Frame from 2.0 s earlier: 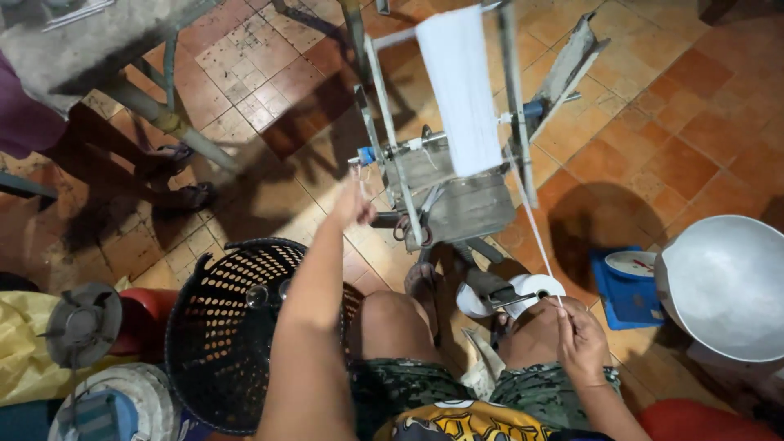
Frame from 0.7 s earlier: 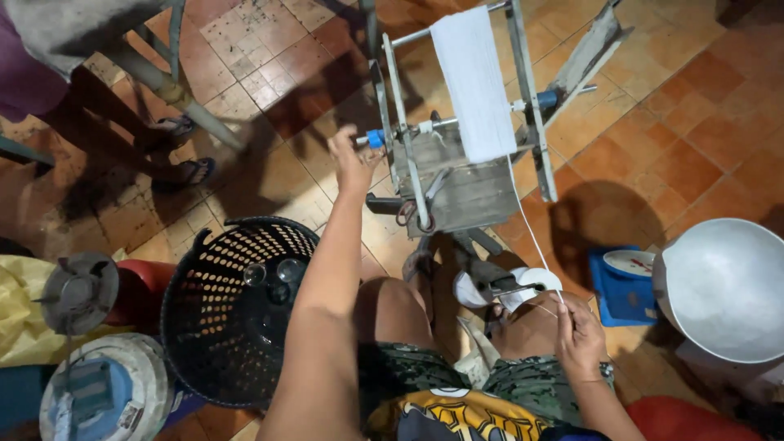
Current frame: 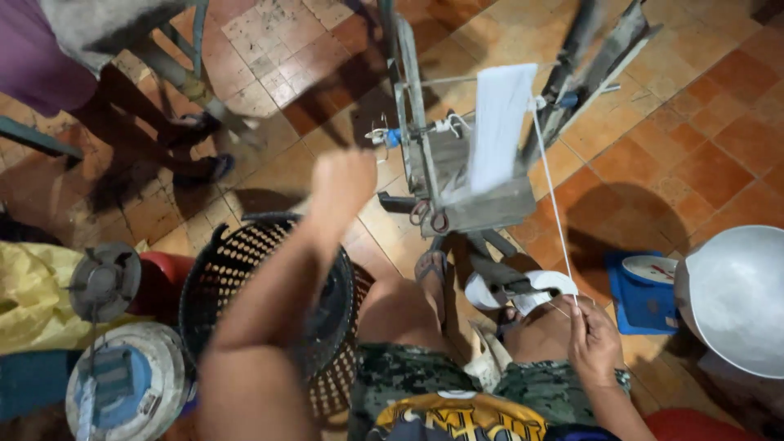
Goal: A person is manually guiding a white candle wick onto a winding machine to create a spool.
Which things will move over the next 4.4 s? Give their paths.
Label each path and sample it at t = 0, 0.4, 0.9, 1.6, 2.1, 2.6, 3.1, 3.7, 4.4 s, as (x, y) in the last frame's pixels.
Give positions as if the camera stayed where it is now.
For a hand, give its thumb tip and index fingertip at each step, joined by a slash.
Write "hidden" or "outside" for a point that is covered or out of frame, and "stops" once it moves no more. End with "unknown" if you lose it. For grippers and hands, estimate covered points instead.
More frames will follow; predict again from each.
metal winding reel with hand crank: (488, 123) (515, 131) (486, 122) (493, 113) (495, 131) (476, 111) (489, 129) (493, 117) (503, 93)
white candle wick strand: (554, 206) (581, 234) (549, 205) (549, 207) (562, 246) (545, 225) (557, 253) (548, 203) (571, 187)
left hand: (356, 156)/(352, 177) (340, 106)/(346, 105) (342, 169)/(338, 178) (367, 202)/(366, 201) (347, 66)/(354, 53) (371, 191)/(368, 198) (359, 75)/(359, 69) (359, 194)/(352, 203) (344, 110)/(361, 131)

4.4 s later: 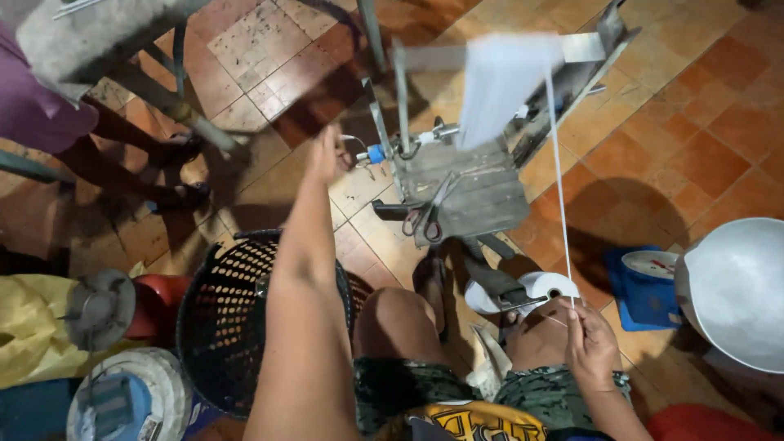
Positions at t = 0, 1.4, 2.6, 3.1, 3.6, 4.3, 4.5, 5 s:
metal winding reel with hand crank: (488, 98) (475, 145) (470, 108) (482, 138) (463, 110) (485, 132) (460, 111) (473, 143)
white candle wick strand: (560, 190) (559, 248) (548, 199) (559, 233) (542, 214) (562, 227) (541, 222) (552, 245)
left hand: (329, 124)/(349, 143) (330, 141)/(361, 135) (351, 189)/(361, 183) (328, 164)/(342, 122) (367, 174)/(374, 166) (338, 146)/(356, 112) (364, 174)/(367, 177) (315, 156)/(325, 111)

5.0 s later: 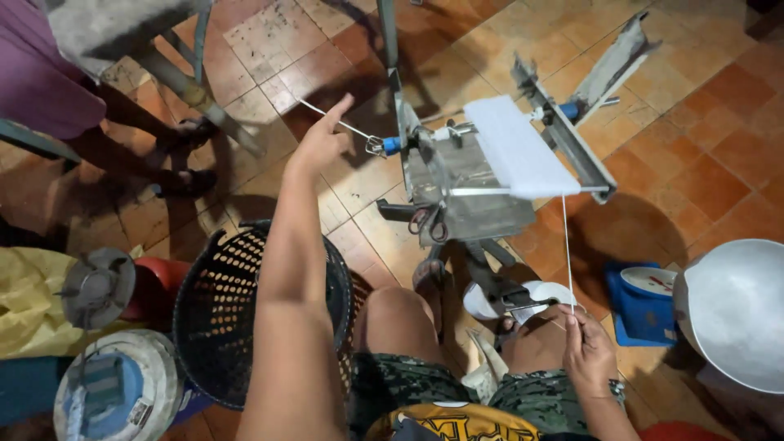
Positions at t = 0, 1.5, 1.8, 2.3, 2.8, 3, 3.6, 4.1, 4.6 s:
metal winding reel with hand crank: (500, 145) (500, 125) (496, 146) (488, 115) (490, 149) (512, 125) (487, 151) (501, 100) (486, 149)
white candle wick strand: (568, 251) (552, 218) (565, 252) (557, 219) (561, 258) (572, 222) (555, 266) (566, 204) (555, 270)
left hand: (344, 145)/(356, 102) (385, 218)/(391, 219) (354, 149)/(371, 108) (382, 176)/(394, 168) (355, 149)/(376, 115) (363, 141)/(387, 106) (355, 169)/(369, 115) (376, 154)/(373, 126) (355, 161)/(369, 115)

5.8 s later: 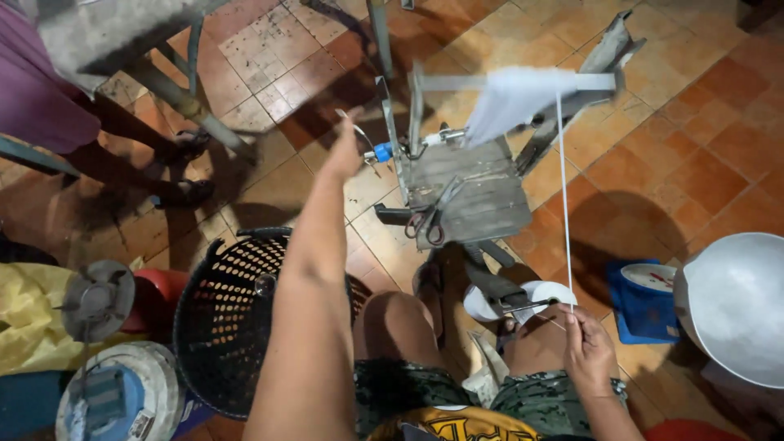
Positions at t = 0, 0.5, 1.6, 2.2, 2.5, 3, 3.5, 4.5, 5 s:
metal winding reel with hand crank: (496, 108) (477, 139) (479, 151) (472, 122) (481, 149) (471, 124) (498, 120) (474, 129) (491, 137)
white candle wick strand: (566, 202) (542, 227) (554, 262) (543, 226) (557, 258) (545, 232) (564, 214) (550, 232) (565, 227)
left hand: (355, 153)/(364, 112) (375, 215)/(396, 190) (345, 158)/(356, 108) (380, 228)/(398, 219) (338, 155)/(359, 117) (376, 227)/(399, 218) (340, 149)/(353, 121) (369, 195)/(382, 183) (335, 147)/(356, 113)

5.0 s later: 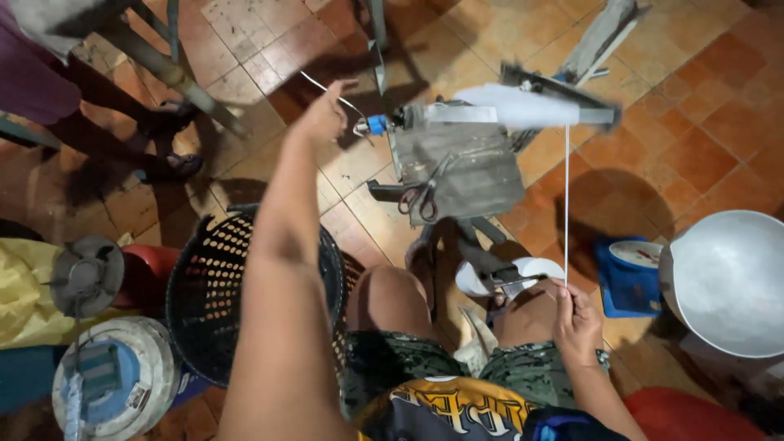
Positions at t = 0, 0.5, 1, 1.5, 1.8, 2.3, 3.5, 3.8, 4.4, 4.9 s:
metal winding reel with hand crank: (496, 110) (469, 119) (472, 96) (490, 77) (473, 114) (472, 97) (500, 110) (476, 99) (481, 77) (496, 121)
white candle wick strand: (567, 205) (539, 189) (546, 208) (562, 175) (542, 190) (545, 214) (565, 202) (544, 214) (556, 174) (561, 216)
left hand: (333, 119)/(355, 82) (350, 180)/(381, 125) (366, 192)/(393, 176) (347, 145)/(360, 101) (359, 195)/(387, 166) (364, 190)/(376, 169) (339, 142)/(356, 92) (366, 192)/(384, 165) (350, 154)/(371, 113) (335, 135)/(348, 86)

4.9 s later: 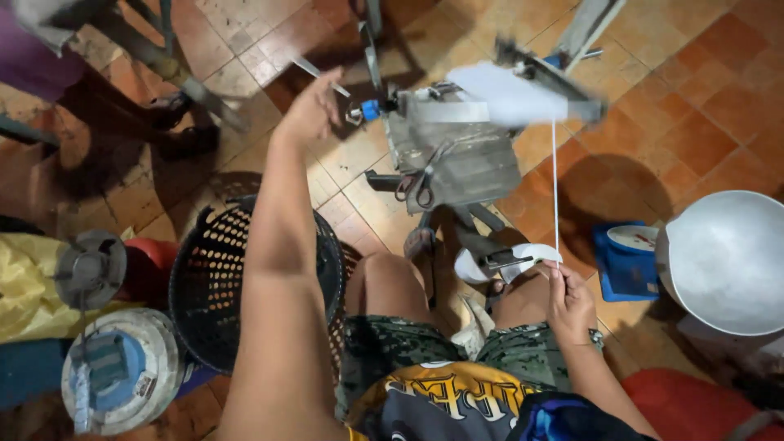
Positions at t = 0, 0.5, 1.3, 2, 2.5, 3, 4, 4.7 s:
metal winding reel with hand crank: (488, 98) (463, 99) (459, 98) (468, 87) (465, 96) (469, 84) (476, 101) (462, 102)
white candle wick strand: (555, 192) (533, 176) (534, 168) (524, 163) (527, 142) (500, 136) (495, 137) (536, 88)
left hand: (326, 119)/(337, 68) (356, 168)/(381, 130) (367, 151)/(373, 151) (380, 152)/(376, 157) (376, 173)/(386, 176) (382, 180)/(387, 182) (351, 87)/(360, 82) outside
right hand: (555, 268)/(546, 260) (559, 268)/(548, 259) (563, 271)/(552, 262) (549, 228)/(538, 222) (548, 191)/(535, 188) (511, 183)/(501, 182) (502, 184)/(500, 175) (578, 72)/(568, 77)

